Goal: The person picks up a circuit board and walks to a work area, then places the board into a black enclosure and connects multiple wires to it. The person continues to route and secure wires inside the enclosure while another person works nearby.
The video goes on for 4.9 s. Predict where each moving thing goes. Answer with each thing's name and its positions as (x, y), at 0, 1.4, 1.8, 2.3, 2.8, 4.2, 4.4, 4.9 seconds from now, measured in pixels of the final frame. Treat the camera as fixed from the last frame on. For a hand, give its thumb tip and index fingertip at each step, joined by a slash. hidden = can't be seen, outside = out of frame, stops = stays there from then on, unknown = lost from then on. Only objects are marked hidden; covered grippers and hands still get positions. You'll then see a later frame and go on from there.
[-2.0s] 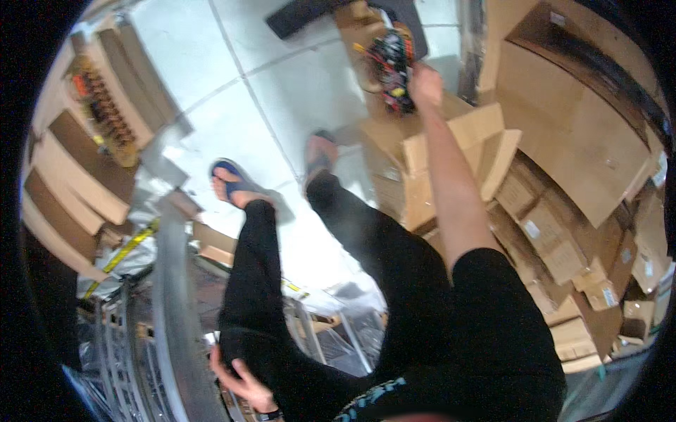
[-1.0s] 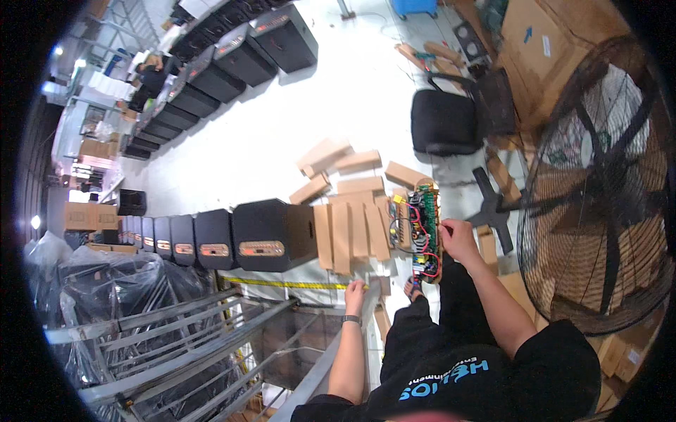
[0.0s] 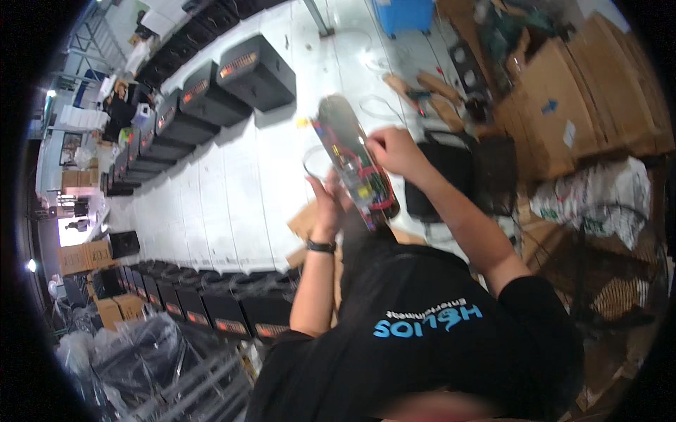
circuit board with gold control panel: (354, 160) outside outside outside (193, 0) (130, 63) (127, 76) (116, 108)
left hand: (303, 174)/(343, 157) (222, 2)/outside outside (193, 6)/(205, 4) (195, 1)/(190, 3) (129, 70)/(127, 70) (126, 81)/(125, 82) (115, 113)/(115, 114)
right hand: (368, 143)/(368, 144) outside/(246, 1) outside outside/(211, 0) outside/(196, 5) (135, 56)/(134, 65) (130, 71)/(131, 77) (116, 104)/(119, 107)

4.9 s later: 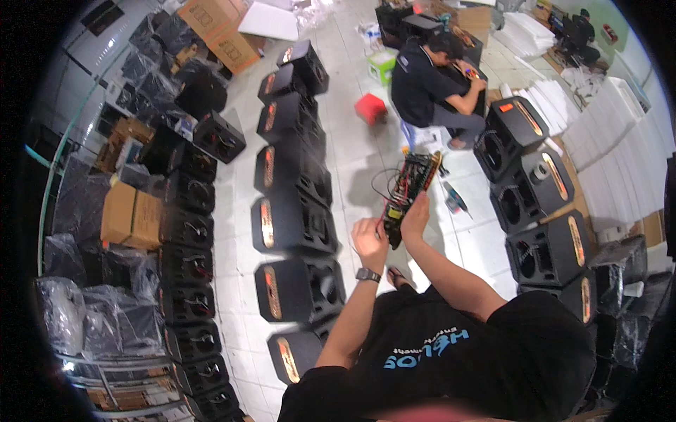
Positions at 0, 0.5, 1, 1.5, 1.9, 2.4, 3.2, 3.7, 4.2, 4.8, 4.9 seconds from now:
circuit board with gold control panel: (410, 193) (359, 123) (331, 81) (323, 66) (324, 47) (336, 28) (343, 32) (342, 35) (346, 36) (344, 37) (349, 33)
left hand: (380, 222)/(378, 220) (336, 139)/(336, 137) (316, 91)/(315, 93) (309, 74)/(308, 76) (310, 48)/(308, 49) (322, 24)/(322, 22) (329, 19)/(332, 19) (332, 22)/(333, 22) (335, 21)/(336, 21) (342, 11)/(343, 10) (347, 6)/(348, 5)
right hand: (422, 191)/(417, 191) (367, 114)/(365, 123) (334, 69)/(337, 79) (322, 56)/(326, 64) (328, 37)/(328, 47) (344, 16)/(336, 26) (349, 22)/(345, 32) (353, 25)/(354, 34) (356, 30)/(359, 38) (357, 37)/(356, 45) (362, 34)/(358, 40)

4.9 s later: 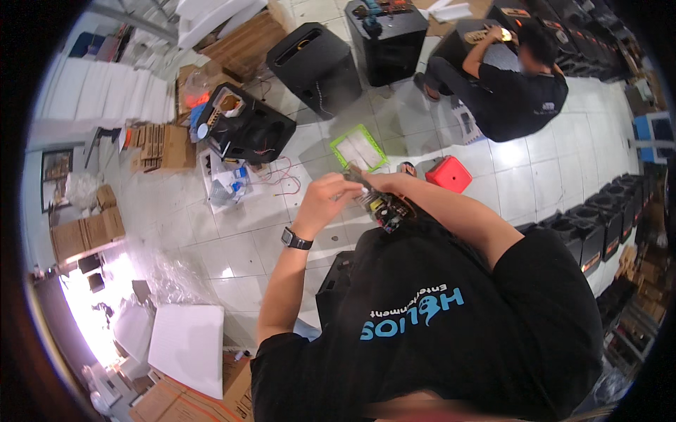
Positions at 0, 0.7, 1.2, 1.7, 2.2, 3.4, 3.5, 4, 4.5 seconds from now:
circuit board with gold control panel: (378, 200) (354, 109) (339, 74) (326, 76) (321, 77) (308, 57) stops
red and black cable with black socket: (317, 177) (225, 131) (158, 124) (175, 99) (211, 90) (251, 18) (261, 17) (292, 34) (275, 37)
left hand: (355, 193)/(358, 187) (163, 141)/(166, 141) (95, 153)/(99, 146) (128, 111)/(132, 106) (173, 95)/(178, 93) (250, 39)/(248, 39) (258, 43)/(256, 42) (278, 61)/(280, 61) (264, 23)/(270, 21)
right hand: (357, 175)/(357, 188) (344, 83)/(355, 106) (328, 57)/(344, 70) (316, 65)/(330, 66) (310, 74)/(316, 70) (255, 2)/(256, 4) outside (297, 7)/(297, 7) (299, 47)/(301, 47)

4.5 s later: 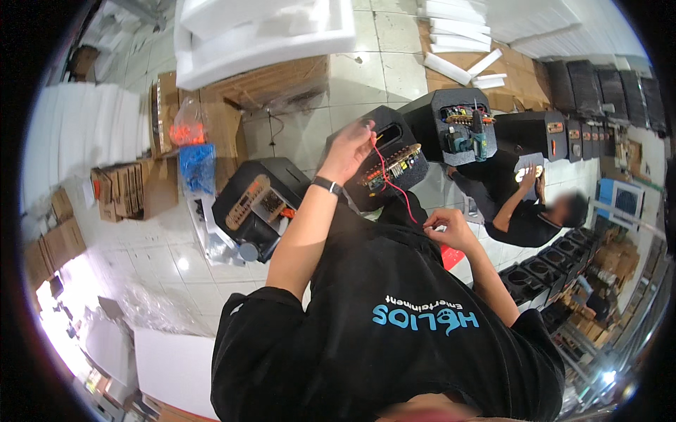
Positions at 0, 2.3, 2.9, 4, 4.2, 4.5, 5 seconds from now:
red and black cable with black socket: (389, 181) (322, 110) (332, 102) (339, 116) (340, 116) (336, 115) (345, 124)
left hand: (365, 133)/(368, 123) (311, 101)/(303, 101) (320, 92)/(312, 91) (336, 111)/(331, 108) (336, 111)/(331, 106) (333, 108)/(329, 102) (342, 120)/(338, 116)
right hand: (427, 230)/(427, 226) (348, 137)/(348, 133) (352, 133)/(350, 127) (346, 126)/(344, 124) (347, 123)/(344, 121) (345, 127)/(343, 123) (353, 128)/(352, 124)

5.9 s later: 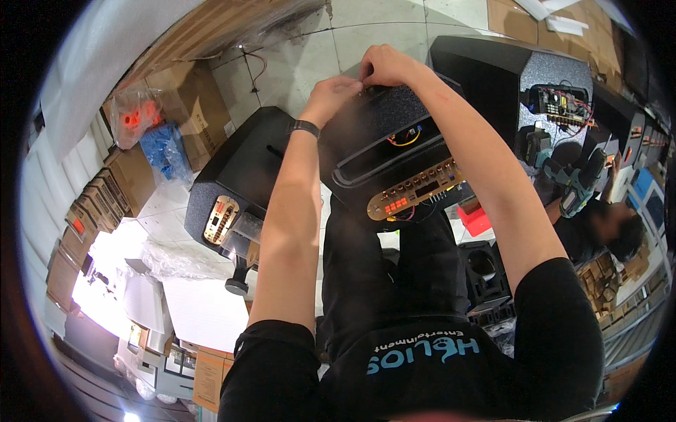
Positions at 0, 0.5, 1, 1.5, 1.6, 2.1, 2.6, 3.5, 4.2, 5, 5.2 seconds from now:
red and black cable with black socket: (365, 89) (402, 138) (405, 138) (405, 138) (405, 138) (405, 138) hidden hidden (374, 143) (361, 152) (354, 157)
yellow wire: (406, 143) (406, 143) (406, 143) (406, 143) (406, 143) (406, 143) (406, 143) hidden (374, 144) (369, 165) (362, 158)
left hand: (358, 89)/(355, 87) (354, 95)/(355, 92) (384, 110)/(361, 93) (386, 115)/(362, 91) (384, 113)/(361, 89) (392, 113)/(364, 86) (387, 120)/(357, 86) (391, 120)/(360, 83) (390, 106)/(358, 80) (384, 85)/(351, 75) (381, 77)/(352, 79)
right hand: (366, 83)/(365, 77) (365, 89)/(370, 83) (370, 61)/(370, 58) (450, 101)/(446, 94) (449, 99)/(445, 92) (473, 120)/(469, 113) (486, 155)/(484, 147) (381, 136)/(390, 128) (364, 162)/(374, 166) (325, 210)/(342, 184) (394, 132)/(408, 123)

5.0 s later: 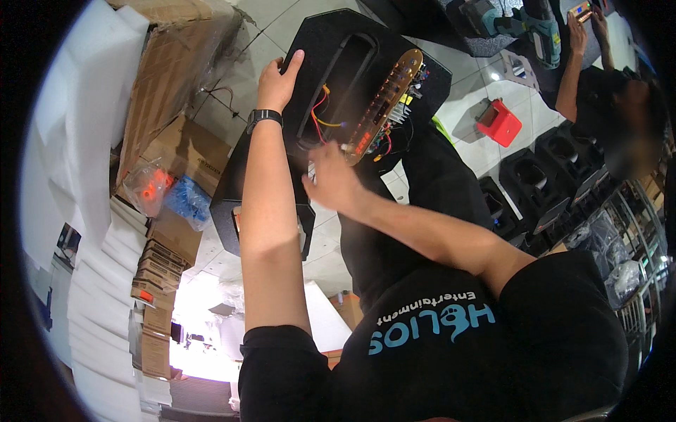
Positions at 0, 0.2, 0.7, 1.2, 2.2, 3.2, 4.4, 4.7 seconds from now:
red and black cable with black socket: (315, 116) (316, 123) (317, 131) (341, 121) (310, 126) (317, 118) stops
yellow wire: (328, 122) (327, 120) (328, 118) (324, 119) (317, 119) (315, 122) (330, 120) (333, 121)
left hand: (300, 52)/(279, 61) (292, 49)/(282, 64) (274, 49)/(283, 70) (289, 53)/(284, 63) (274, 68)/(269, 71) (317, 132)/(326, 138) (338, 142)/(336, 143) (341, 140)/(338, 141)
right hand: (310, 179)/(314, 150) (332, 83)/(345, 68) (318, 96)/(314, 93) (327, 94)/(338, 92) (314, 144)/(316, 146) (325, 73)/(325, 74) (330, 91)/(331, 87) (326, 87)/(332, 82)

